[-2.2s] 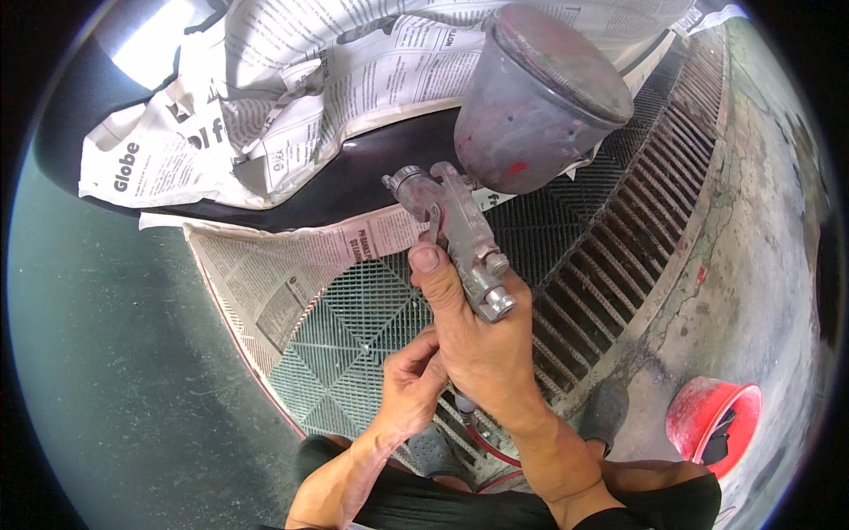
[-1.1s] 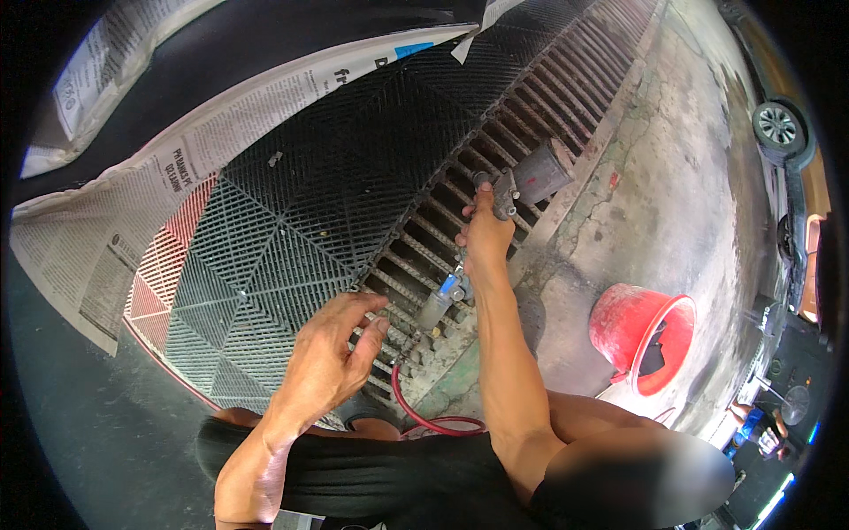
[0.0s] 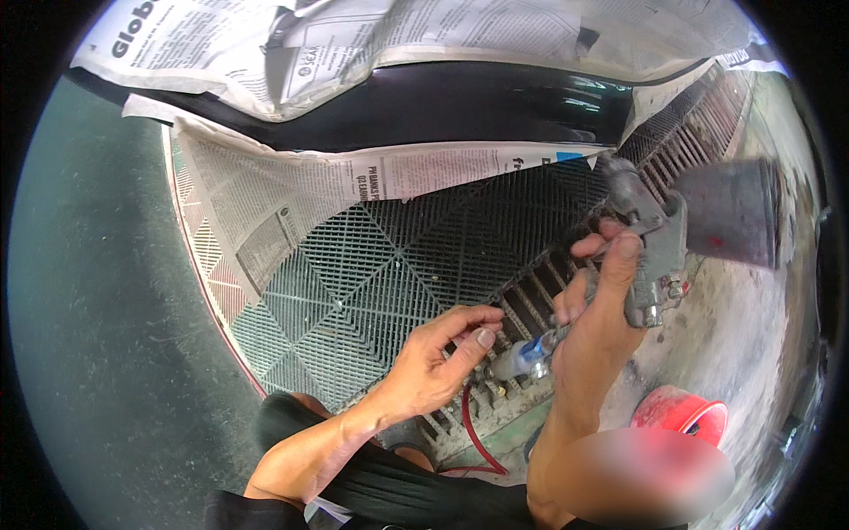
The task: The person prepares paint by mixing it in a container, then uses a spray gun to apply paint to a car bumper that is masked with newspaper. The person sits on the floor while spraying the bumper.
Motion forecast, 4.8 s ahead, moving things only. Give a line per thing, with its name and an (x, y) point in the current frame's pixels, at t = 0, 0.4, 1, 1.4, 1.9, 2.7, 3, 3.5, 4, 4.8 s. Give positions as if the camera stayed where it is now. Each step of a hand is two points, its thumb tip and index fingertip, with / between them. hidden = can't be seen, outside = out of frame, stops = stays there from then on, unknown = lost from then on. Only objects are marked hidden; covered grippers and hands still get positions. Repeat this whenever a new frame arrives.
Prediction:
metal spray gun with paint cup: (661, 245) (520, 176) (501, 164) (502, 165) (528, 170) (475, 169) (521, 164) (460, 167) (485, 161) (474, 147)
red air hose: (478, 444) (480, 467) (516, 433) (519, 426) (532, 417) (551, 398) (545, 399) (508, 413) (483, 435) (426, 462)
left hand: (489, 338)/(497, 316) (452, 323)/(471, 301) (447, 315)/(463, 299) (444, 307)/(461, 291) (439, 292)/(457, 283) (441, 289)/(453, 283) (445, 292)/(462, 281) (440, 287)/(453, 276) (432, 294)/(450, 286) (411, 301)/(430, 292)
right hand: (625, 231)/(597, 228) (454, 207)/(448, 213) (458, 189)/(452, 185) (463, 189)/(455, 182) (489, 186)/(481, 178) (460, 190)/(452, 180) (494, 177)/(482, 172) (418, 193)/(417, 184) (430, 171)/(423, 187) (400, 158)/(389, 201)

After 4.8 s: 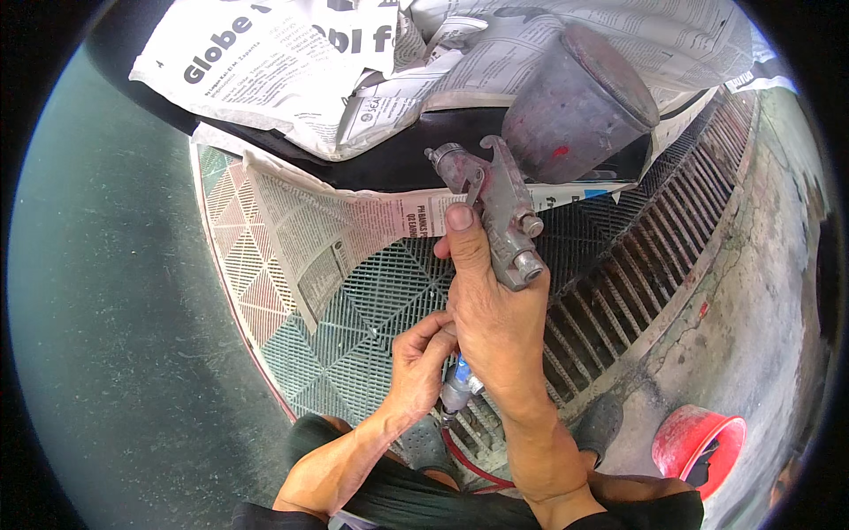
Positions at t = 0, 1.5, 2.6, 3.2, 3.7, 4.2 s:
metal spray gun with paint cup: (512, 192) (501, 188) (534, 232) (504, 256) (572, 299) (590, 289)
red air hose: (475, 469) (466, 476) (403, 503) (393, 485) hidden (554, 525)
left hand: (453, 330)/(469, 322) (444, 331)/(463, 321) (431, 286)/(448, 285) (446, 293)/(460, 295) (649, 382)/(694, 257) (663, 352)/(690, 259)
right hand: (458, 209)/(442, 243) (443, 211)/(442, 231) (462, 240)/(444, 254) (437, 273)/(451, 268) (470, 325)/(523, 301) (470, 335)/(519, 304)

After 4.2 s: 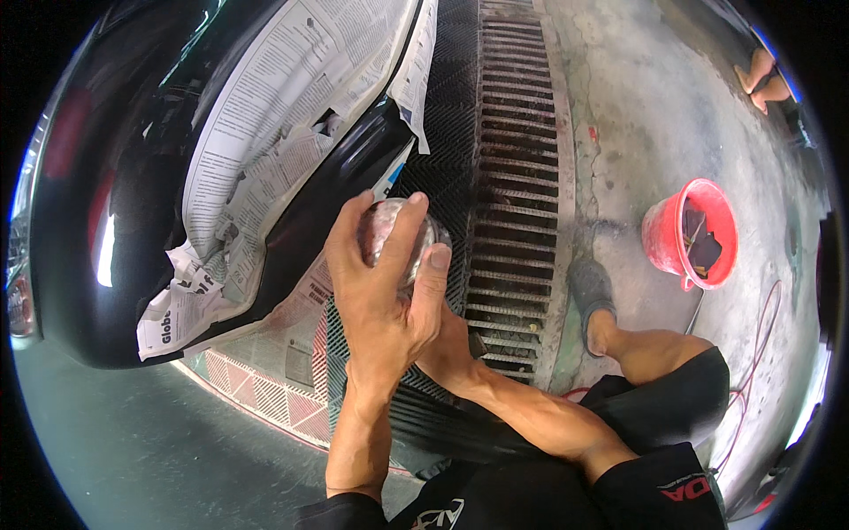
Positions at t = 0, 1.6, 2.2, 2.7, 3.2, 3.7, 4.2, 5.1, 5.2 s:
metal spray gun with paint cup: (409, 249) (315, 281) (304, 278) (304, 276) (306, 273) (306, 275) (330, 261) (399, 239) (385, 249)
red air hose: (573, 394) (412, 445) (396, 444) (392, 442) (394, 439) (399, 437) (398, 429) (477, 369) (496, 360)
left hand: (438, 258)/(406, 198) (395, 426)/(374, 413) (396, 431)/(375, 419) (393, 430)/(376, 418) (393, 430)/(376, 418) (393, 430)/(376, 418) (393, 429)/(378, 417) (418, 432)/(399, 422) (423, 424)/(405, 415)
right hand: (395, 325)/(406, 283) (290, 314)/(313, 321) (282, 306)/(309, 322) (282, 305)/(306, 319) (284, 303)/(309, 317) (287, 307)/(312, 321) (305, 290)/(319, 295) (382, 277)/(386, 261) (379, 297)/(387, 274)

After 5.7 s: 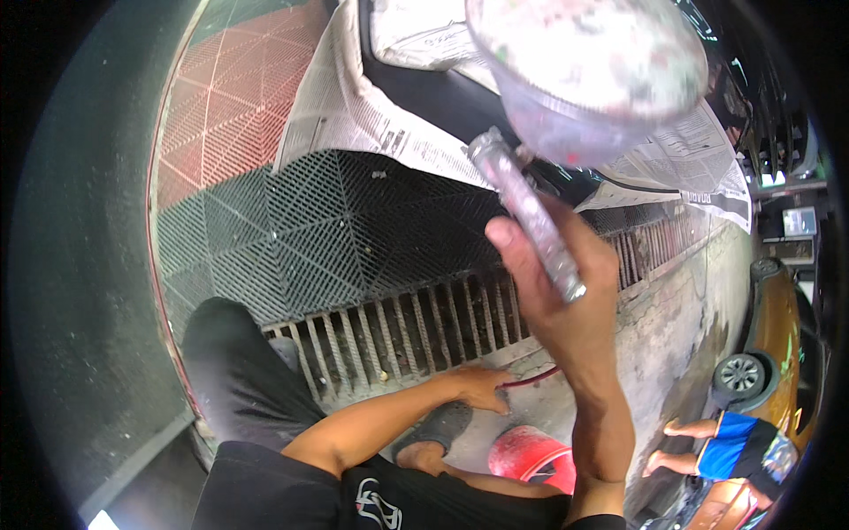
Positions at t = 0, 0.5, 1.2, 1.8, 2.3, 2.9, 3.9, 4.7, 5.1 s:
metal spray gun with paint cup: (537, 172) (556, 144) (519, 136) (524, 132) (524, 136) (525, 136) (524, 136) (520, 136) (530, 140)
red air hose: (533, 379) (512, 349) (502, 349) stops
left hand: (505, 413)/(506, 388) (468, 402)/(461, 392) (467, 428)/(457, 416) stops
right hand: (490, 238)/(520, 205) (531, 196)/(543, 175) (495, 181)/(515, 152) (503, 179)/(519, 152) (502, 182)/(520, 152) (504, 180)/(522, 150) (499, 180)/(521, 150) (501, 180)/(520, 152) (508, 180)/(529, 154)

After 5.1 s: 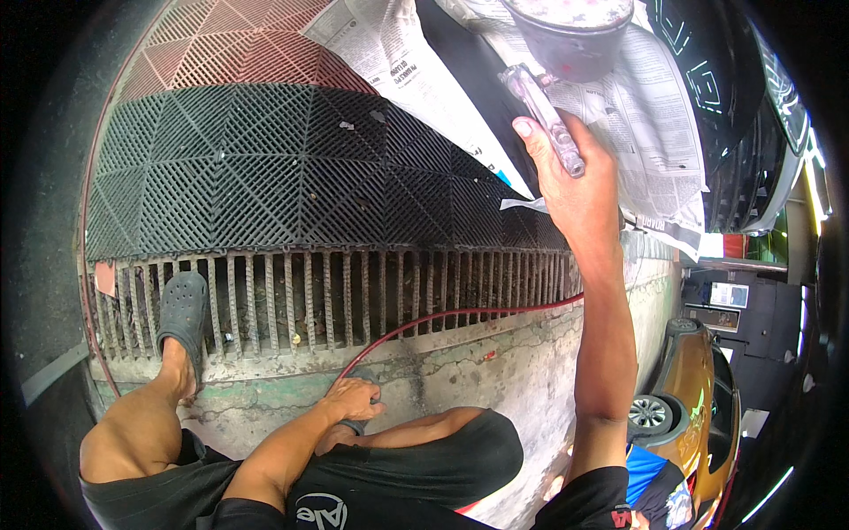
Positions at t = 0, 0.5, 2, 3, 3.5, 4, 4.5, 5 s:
metal spray gun with paint cup: (548, 99) (546, 101) (548, 93) (709, 288) (554, 122) (520, 91) stops
red air hose: (448, 313) (449, 313) (451, 313) (553, 275) (502, 354) (259, 291) (258, 259) (266, 262)
left hand: (383, 409)/(374, 397) (383, 409)/(374, 397) (381, 409)/(373, 396) (379, 249)/(376, 264) (197, 132)/(209, 127) (170, 151)/(178, 142) stops
right hand: (520, 124)/(537, 115) (521, 129)/(539, 118) (530, 132)/(546, 119) (696, 272)/(651, 250) (527, 65)/(478, 82) (506, 47)/(448, 65) stops

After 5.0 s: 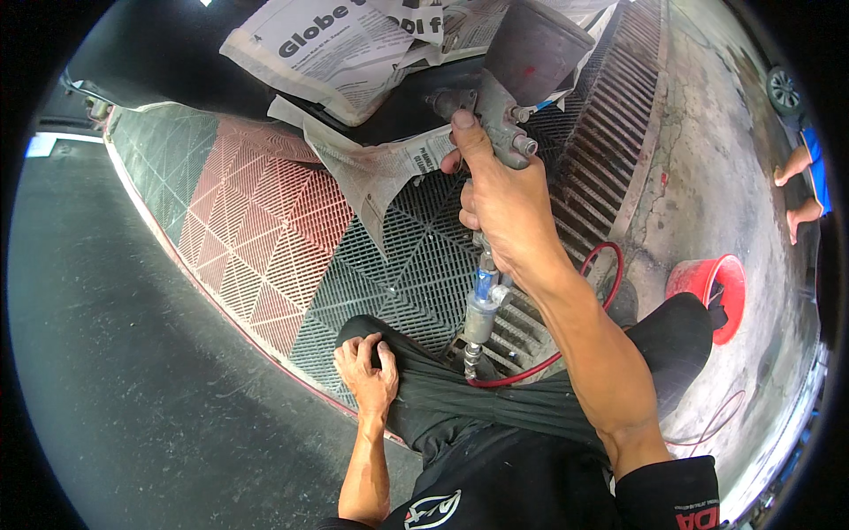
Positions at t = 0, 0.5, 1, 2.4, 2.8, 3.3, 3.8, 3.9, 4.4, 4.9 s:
metal spray gun with paint cup: (501, 114) (503, 119) (507, 113) (657, 147) (667, 139) (662, 112) (658, 104) (652, 107) (581, 111) (537, 100)
red air hose: (537, 367) (539, 366) (545, 363) (601, 303) (642, 287) (674, 266) (675, 249) (676, 241) (665, 250) (641, 275)
left hand: (381, 345)/(379, 338) (382, 345)/(379, 337) (382, 346)/(380, 338) (426, 336)/(420, 327) (505, 344)/(504, 336) (607, 324)/(605, 313) (634, 211)/(618, 196) (640, 200)/(626, 185) (624, 182)/(626, 163) (607, 164)/(608, 143)
right hand: (454, 117)/(448, 155) (455, 125)/(454, 177) (462, 116)/(456, 152) (639, 131)/(619, 140) (655, 123)/(637, 132) (657, 100)/(633, 113) (651, 103)/(631, 115) (644, 114)/(627, 121) (590, 168)/(589, 135) (537, 164)/(541, 127)

